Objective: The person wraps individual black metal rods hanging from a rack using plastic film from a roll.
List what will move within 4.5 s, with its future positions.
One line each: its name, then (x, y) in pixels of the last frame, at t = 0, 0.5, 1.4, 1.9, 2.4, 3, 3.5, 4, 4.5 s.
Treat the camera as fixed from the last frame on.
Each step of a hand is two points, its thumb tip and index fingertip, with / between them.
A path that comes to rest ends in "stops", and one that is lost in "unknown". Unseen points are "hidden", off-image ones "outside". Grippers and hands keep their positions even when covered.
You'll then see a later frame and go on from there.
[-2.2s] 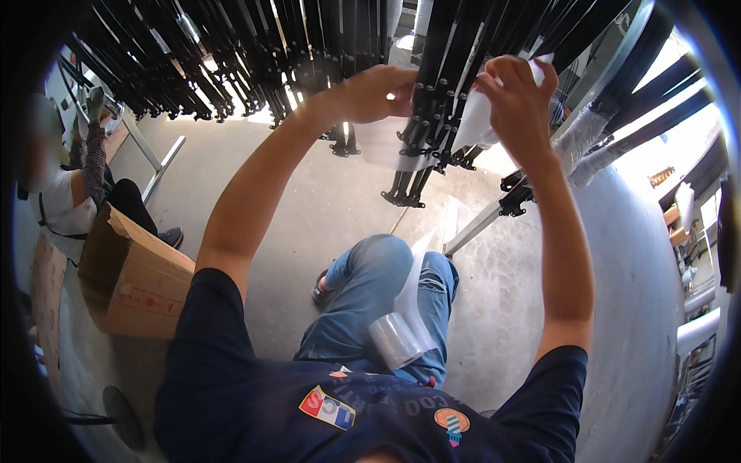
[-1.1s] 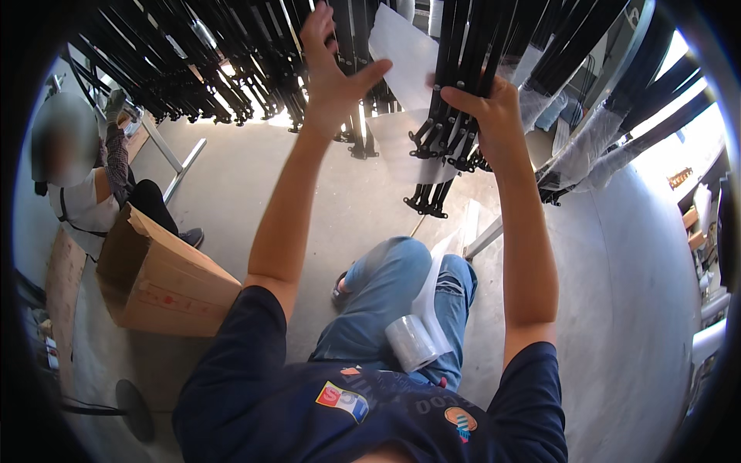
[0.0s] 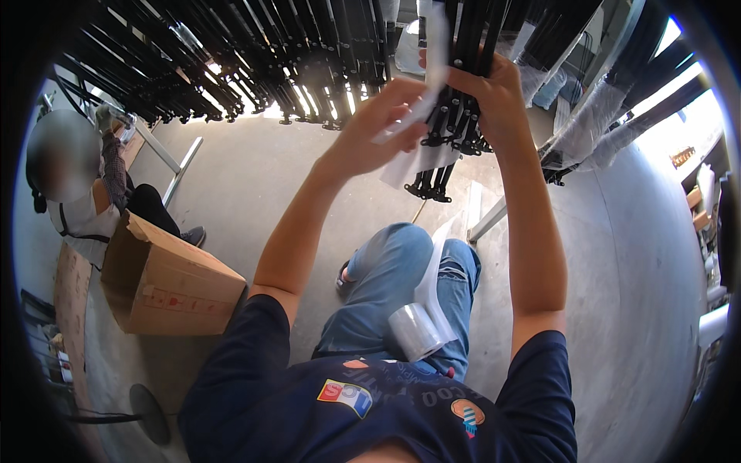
white foam sheet: (426, 98) (466, 84) (442, 89) (422, 84) (419, 84) (407, 68) (410, 66) (407, 68) (424, 82)
bundle of black metal rods: (469, 58) (468, 64) (447, 74) (428, 75) (424, 75) (410, 64) (414, 61) (406, 61) (417, 70)
left hand: (426, 129)/(433, 99) (450, 126)/(473, 106) (452, 87)/(461, 61) (390, 141)/(388, 129) (422, 139)/(416, 140) (405, 115)/(416, 112) (402, 122)/(400, 116) (436, 122)/(393, 72) (414, 94)/(396, 79)
right hand: (446, 75)/(442, 57) (502, 74)/(471, 61) (480, 63)/(464, 60) (447, 77)/(438, 80) (444, 71)/(431, 71) (428, 66)/(431, 62) (427, 67)/(431, 66) (420, 62)/(440, 61) (444, 107)/(452, 107)

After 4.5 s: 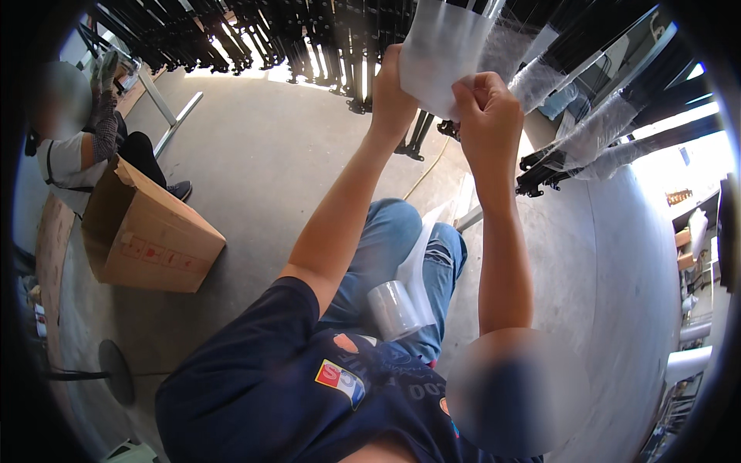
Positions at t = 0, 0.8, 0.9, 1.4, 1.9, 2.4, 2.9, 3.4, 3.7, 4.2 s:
white foam sheet: (443, 58) (441, 62) (441, 61) (440, 62) (431, 54) (414, 56) (425, 52) (421, 57) stops
bundle of black metal rods: (438, 46) (441, 46) (441, 44) (440, 48) (430, 43) (414, 41) (426, 37) (427, 31) (440, 17) (434, 13)
left hand: (431, 68)/(415, 52) (420, 69)/(419, 60) (422, 69)/(420, 62) (416, 62)/(412, 55) (434, 98)/(410, 49) (429, 89)/(410, 44) (442, 80)/(399, 40) (424, 45)/(434, 33) (437, 38)/(463, 38) (439, 40)/(454, 32)
right hand: (461, 83)/(468, 86) (462, 101)/(465, 102) (465, 101)/(467, 102) (467, 98)/(466, 96) (448, 83)/(451, 80) (452, 87)/(429, 82) (466, 80)/(479, 60) (437, 57)/(441, 41) (444, 62)/(443, 48) unknown

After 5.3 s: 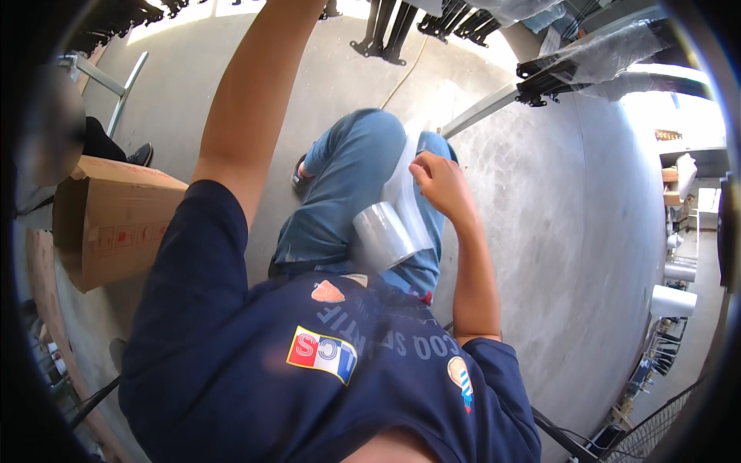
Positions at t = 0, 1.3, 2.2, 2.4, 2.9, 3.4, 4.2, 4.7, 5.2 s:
roll of clear plastic film: (384, 235) (418, 172) outside outside outside (474, 45) (493, 14) outside outside
right hand: (413, 171)/(415, 174) (477, 171)/(459, 127) outside outside outside (504, 11)/(490, 13) outside/(526, 9) outside outside

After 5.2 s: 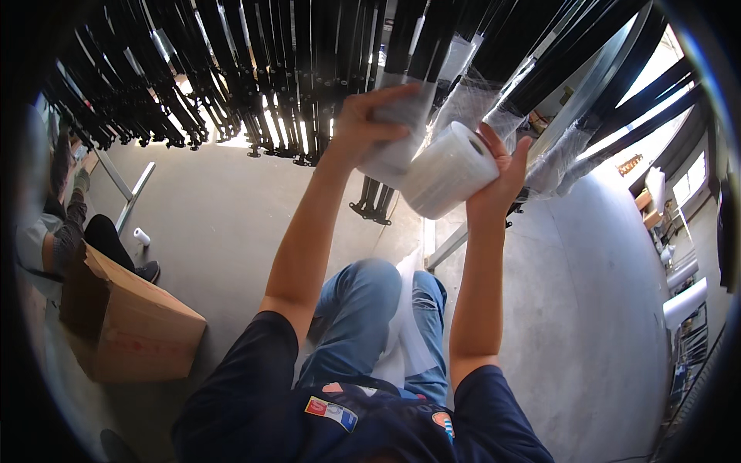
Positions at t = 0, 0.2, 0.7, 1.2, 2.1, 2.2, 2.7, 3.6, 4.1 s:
roll of clear plastic film: (449, 171) (435, 181) (480, 170) (498, 150) (474, 132) (481, 126) (465, 185) (436, 146) (505, 252)
bundle of black metal rods: (410, 75) (403, 75) (419, 77) (422, 73) (433, 70) (435, 69) (424, 75) (414, 83) (404, 97)
left hand: (403, 138)/(411, 88) (397, 135)/(404, 86) (413, 142)/(423, 94) (419, 138)/(428, 104) (423, 138)/(422, 127) (420, 138)/(419, 127) (414, 136)/(412, 126) (408, 135)/(386, 133) (413, 137)/(403, 124)
right hand: (501, 144)/(480, 131) (452, 194)/(467, 150) (525, 156)/(493, 142) (549, 139)/(495, 105) (526, 119)/(487, 101) (529, 110)/(491, 98) (478, 162)/(495, 161) (412, 136)/(447, 132) (548, 244)/(523, 214)

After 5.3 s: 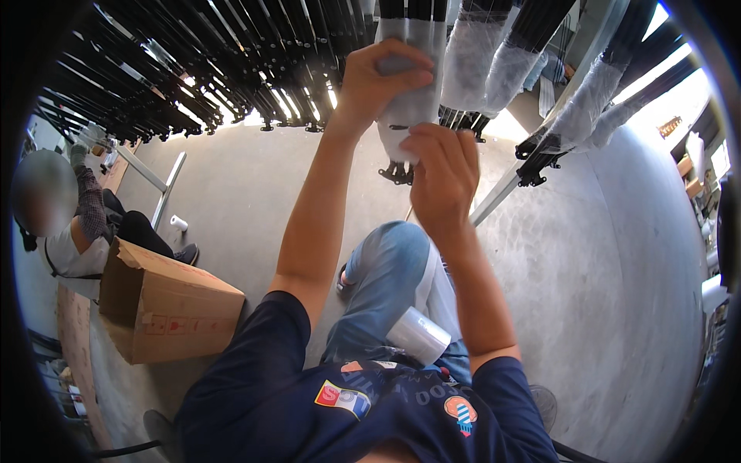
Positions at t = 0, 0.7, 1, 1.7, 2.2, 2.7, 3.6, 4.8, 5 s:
roll of clear plastic film: (418, 336) (418, 336) (418, 336) (418, 336) (416, 335) (465, 202) (508, 118) (477, 103) (472, 109)
white foam sheet: (409, 90) (434, 80) (425, 81) hidden hidden (427, 78) (440, 80) (421, 68) (418, 72)
bundle of black metal rods: (410, 58) (437, 52) (426, 59) hidden hidden (431, 51) (446, 36) (429, 28) (424, 22)
left hand: (429, 80)/(424, 62) (439, 94)/(442, 38) (430, 82)/(436, 43) unknown
right hand: (419, 152)/(417, 147) (453, 69)/(472, 73) (455, 327)/(443, 317) (454, 362)/(454, 358) (407, 344)/(420, 298) (451, 187)/(431, 179) (475, 72)/(480, 95) (495, 68)/(487, 84) (477, 149)/(511, 94)

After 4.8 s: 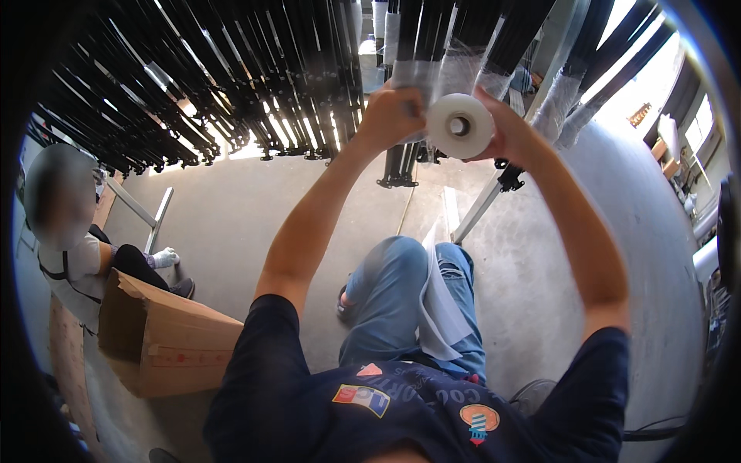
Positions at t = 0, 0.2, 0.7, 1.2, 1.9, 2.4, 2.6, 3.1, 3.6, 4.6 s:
roll of clear plastic film: (461, 125) (459, 131) (441, 131) (414, 117) (355, 106) (366, 102) (378, 98) hidden hidden (358, 182)
white foam sheet: (412, 98) (411, 102) (364, 107) (373, 115) (392, 111) (403, 114) (411, 113) (411, 114) (425, 120) (437, 124)
bundle of black metal rods: (418, 63) (414, 58) (366, 64) (374, 77) (393, 74) (403, 79) (412, 79) (411, 77) (427, 79) (438, 77)
left hand: (429, 122)/(418, 114) (424, 119)/(416, 111) (374, 137)/(368, 125) (379, 154)/(362, 132) (392, 138)/(318, 75) (405, 139)/(368, 81) (421, 138)/(387, 83) (412, 138)/(393, 93) (400, 125)/(397, 110) (330, 186)/(335, 155)
right hand: (475, 93)/(468, 107) (465, 163)/(489, 115) (431, 140)/(469, 94) (403, 110)/(408, 91) (388, 99)/(397, 75) (406, 164)/(429, 122) (389, 167)/(435, 111) (388, 174)/(401, 136) (399, 182)/(423, 153) (416, 180)/(427, 153)

